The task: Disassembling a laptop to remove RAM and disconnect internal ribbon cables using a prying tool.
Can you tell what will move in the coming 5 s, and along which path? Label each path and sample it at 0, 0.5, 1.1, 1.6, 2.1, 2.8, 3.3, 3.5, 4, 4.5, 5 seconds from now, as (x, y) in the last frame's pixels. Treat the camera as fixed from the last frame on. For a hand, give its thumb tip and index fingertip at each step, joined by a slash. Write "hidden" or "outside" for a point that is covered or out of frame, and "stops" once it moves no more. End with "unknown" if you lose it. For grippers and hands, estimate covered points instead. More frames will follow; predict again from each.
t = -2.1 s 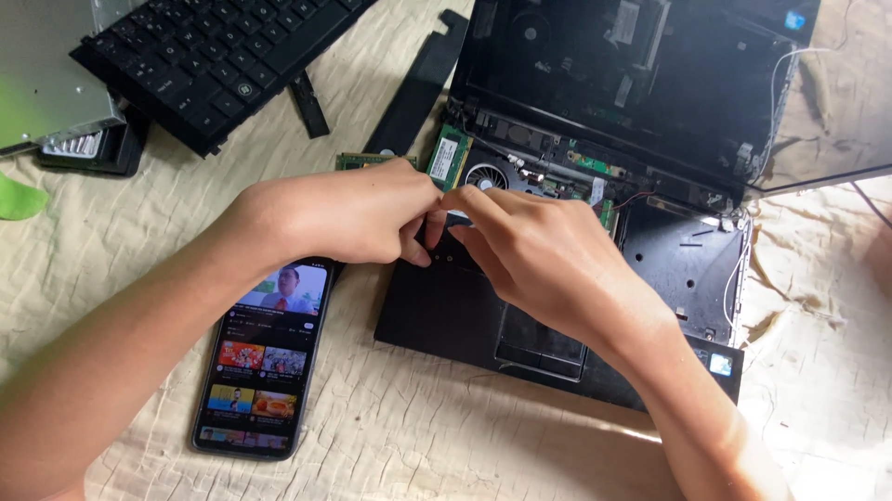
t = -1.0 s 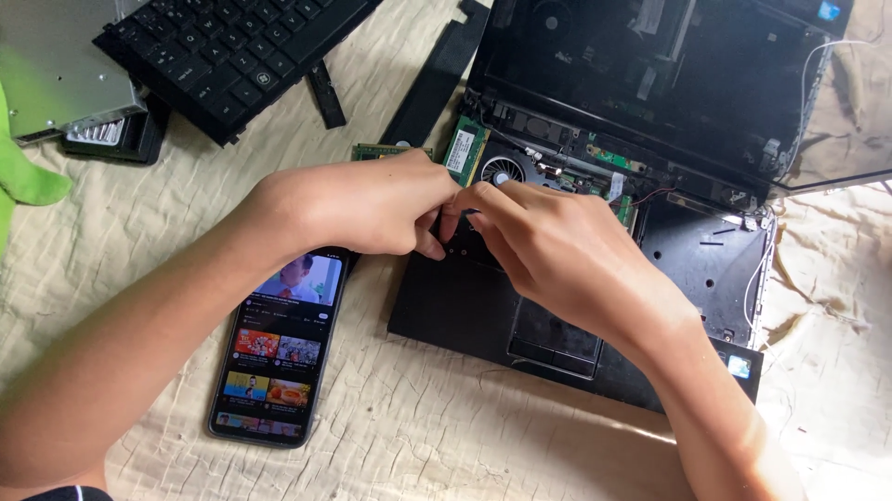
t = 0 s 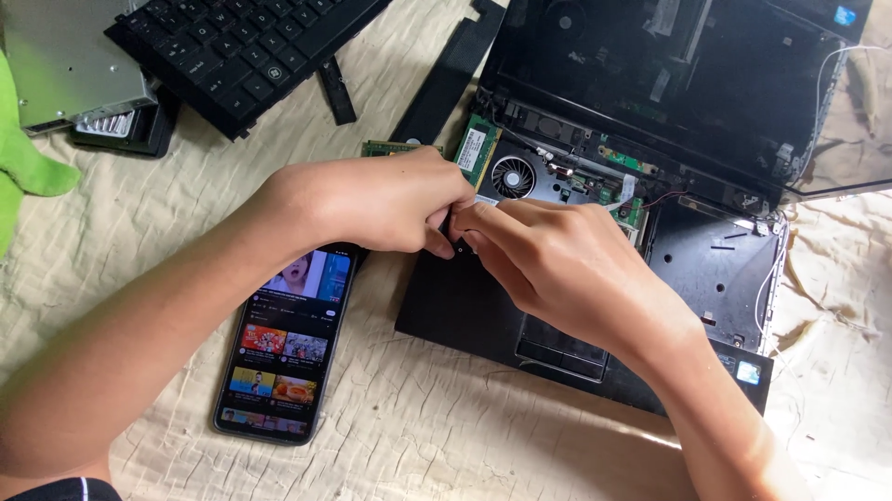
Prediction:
small white screwdriver-like prying tool: hidden hidden hidden hidden hidden hidden (537, 240) (544, 251) (539, 266) hidden hidden
right hand: (476, 238)/(474, 230) (469, 244)/(487, 249) (495, 248)/(474, 231) (490, 246)/(465, 231) (496, 253)/(459, 230) (500, 254)/(470, 228) (539, 257)/(514, 226) (552, 264)/(589, 281) (552, 265)/(600, 290) (549, 264)/(598, 292) (523, 260)/(572, 286)

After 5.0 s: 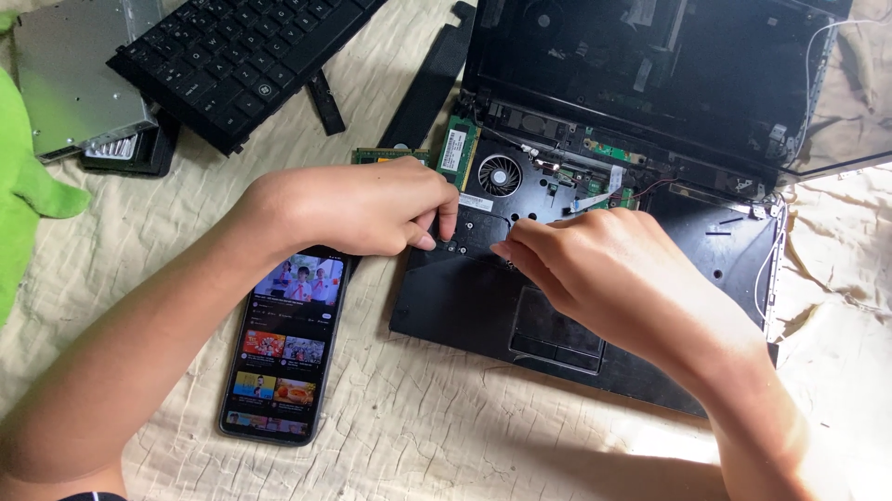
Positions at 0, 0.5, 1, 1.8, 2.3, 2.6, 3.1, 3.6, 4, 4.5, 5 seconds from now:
small white screwdriver-like prying tool: hidden hidden hidden hidden hidden (523, 247) (591, 252) (664, 258) (655, 217) (638, 223) (605, 254)
left hand: (425, 240)/(433, 247) (419, 237)/(431, 250) (399, 224)/(432, 250) (418, 235)/(433, 249) (419, 238)/(431, 246) (435, 247)/(440, 251) (450, 243)/(447, 254) (448, 251)/(450, 248) (448, 251)/(453, 249) (452, 266)/(452, 255) (446, 281)/(447, 254)
right hand: (508, 254)/(557, 277) (512, 258)/(531, 252) (512, 262)/(554, 282) (516, 264)/(528, 268) (519, 259)/(542, 272) (521, 273)/(522, 249) (599, 272)/(599, 248) (647, 274)/(640, 272) (621, 229)/(657, 249) (619, 231)/(626, 231) (605, 254)/(619, 260)

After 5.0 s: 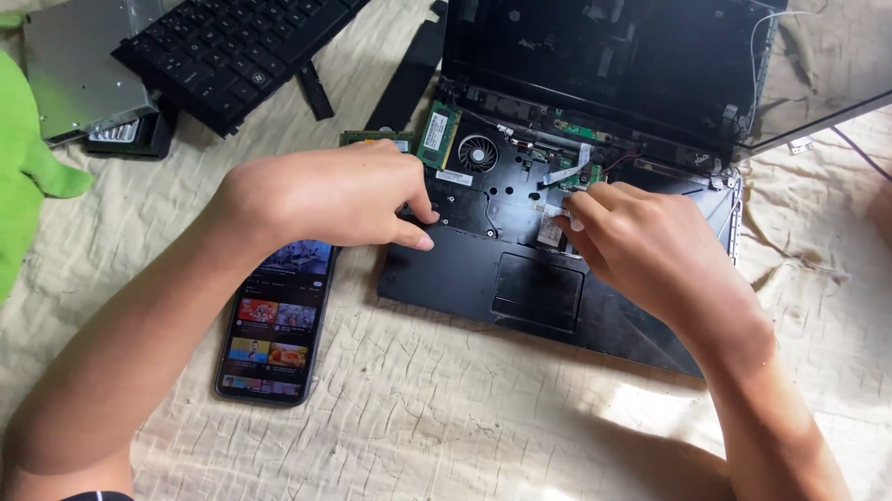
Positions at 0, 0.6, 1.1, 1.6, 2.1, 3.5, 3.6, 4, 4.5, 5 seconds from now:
small white screwdriver-like prying tool: (573, 221) (570, 248) (574, 263) (619, 223) (631, 211) (599, 252) (597, 253) (588, 274) (598, 233) (607, 215)
left hand: (427, 245)/(428, 225) (428, 249)/(411, 244) (435, 256)/(376, 256) (441, 239)/(389, 255) (450, 232)/(382, 232) (451, 233)/(378, 226) (452, 232)/(378, 229) (453, 232)/(384, 222) (453, 234)/(387, 219) (455, 232)/(394, 214)
right hand: (573, 221)/(586, 226) (569, 260)/(580, 254) (569, 278)/(579, 272) (605, 231)/(602, 231) (614, 218)/(607, 205) (588, 258)/(603, 268) (586, 263)/(606, 274) (570, 286)/(584, 285) (573, 259)/(583, 255) (581, 226)/(585, 221)

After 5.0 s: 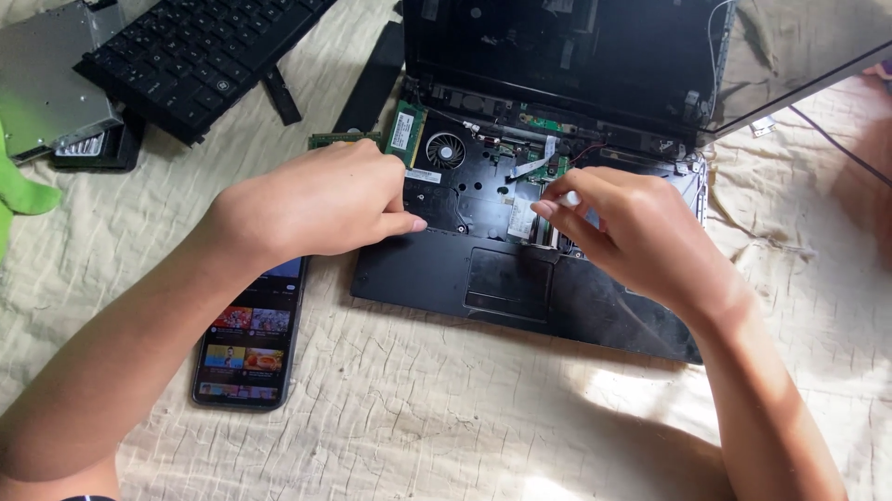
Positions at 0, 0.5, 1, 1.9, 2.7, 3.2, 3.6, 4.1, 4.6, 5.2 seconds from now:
small white screwdriver-like prying tool: (569, 200) (560, 195) (534, 213) (526, 248) (531, 264) (545, 255) (559, 248) (564, 228) (574, 215) (702, 192)
left hand: (423, 226)/(356, 209) (424, 226)/(356, 211) (424, 223)/(356, 218) (424, 229)/(356, 211) (425, 226)/(355, 214) (423, 224)/(347, 211) (422, 222)/(344, 208) (410, 227)/(355, 235) (415, 229)/(335, 216) (430, 237)/(412, 229)
right hand: (543, 212)/(549, 208) (545, 198)/(577, 208) (535, 207)/(559, 210) (533, 241)/(547, 246) (523, 268)/(553, 277) (528, 263)/(547, 259) (541, 263)/(555, 264) (542, 248)/(548, 247) (549, 232)/(549, 226) (665, 199)/(665, 188)

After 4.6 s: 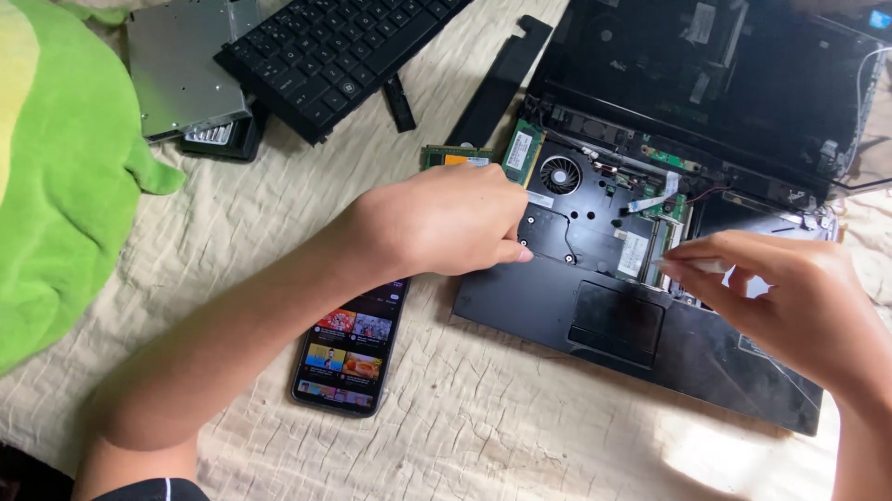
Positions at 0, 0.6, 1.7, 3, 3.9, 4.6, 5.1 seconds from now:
small white screwdriver-like prying tool: (704, 264) (875, 265) (715, 437) (603, 235) (602, 239) (605, 243) (602, 247)
left hand: (528, 256)/(463, 238) (551, 269)/(528, 256) (500, 235)/(493, 239) (510, 270)/(496, 251) stops
right hand: (672, 278)/(670, 271) (824, 264)/(824, 252) (677, 438)/(612, 381) (583, 289)/(627, 278) (583, 295)/(626, 283) (584, 295)/(629, 287) (574, 293)/(647, 258)

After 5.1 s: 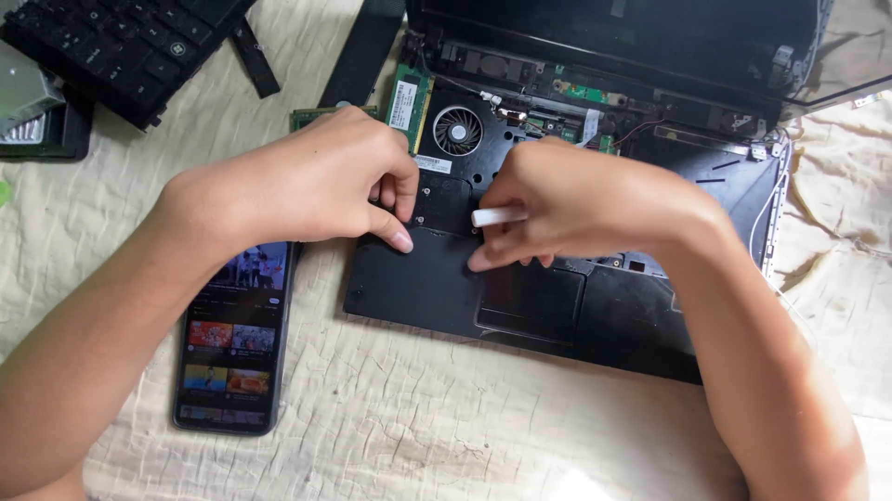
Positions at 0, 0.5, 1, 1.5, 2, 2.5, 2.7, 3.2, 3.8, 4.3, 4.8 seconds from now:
small white screwdriver-like prying tool: (500, 216) (516, 220) (507, 210) (516, 216) (524, 219) (553, 153) (494, 209) (508, 216) (695, 142) (615, 262) (761, 288)
left hand: (405, 255)/(384, 230) (409, 254)/(390, 234) (406, 253)/(386, 234) (406, 254)/(385, 235) (403, 253)/(383, 233) (403, 253)/(376, 234) (401, 250)/(381, 231) (402, 251)/(383, 233) (396, 250)/(377, 232) (387, 198)/(349, 223) (382, 235)/(381, 205)
right hand: (477, 272)/(549, 226) (471, 296)/(552, 243) (469, 283)/(528, 243) (490, 274)/(536, 243) (508, 282)/(553, 233) (512, 214)/(556, 185) (482, 301)/(508, 233) (478, 305)/(520, 244) (614, 151)/(691, 187) (615, 260)/(549, 214) (737, 278)/(685, 245)

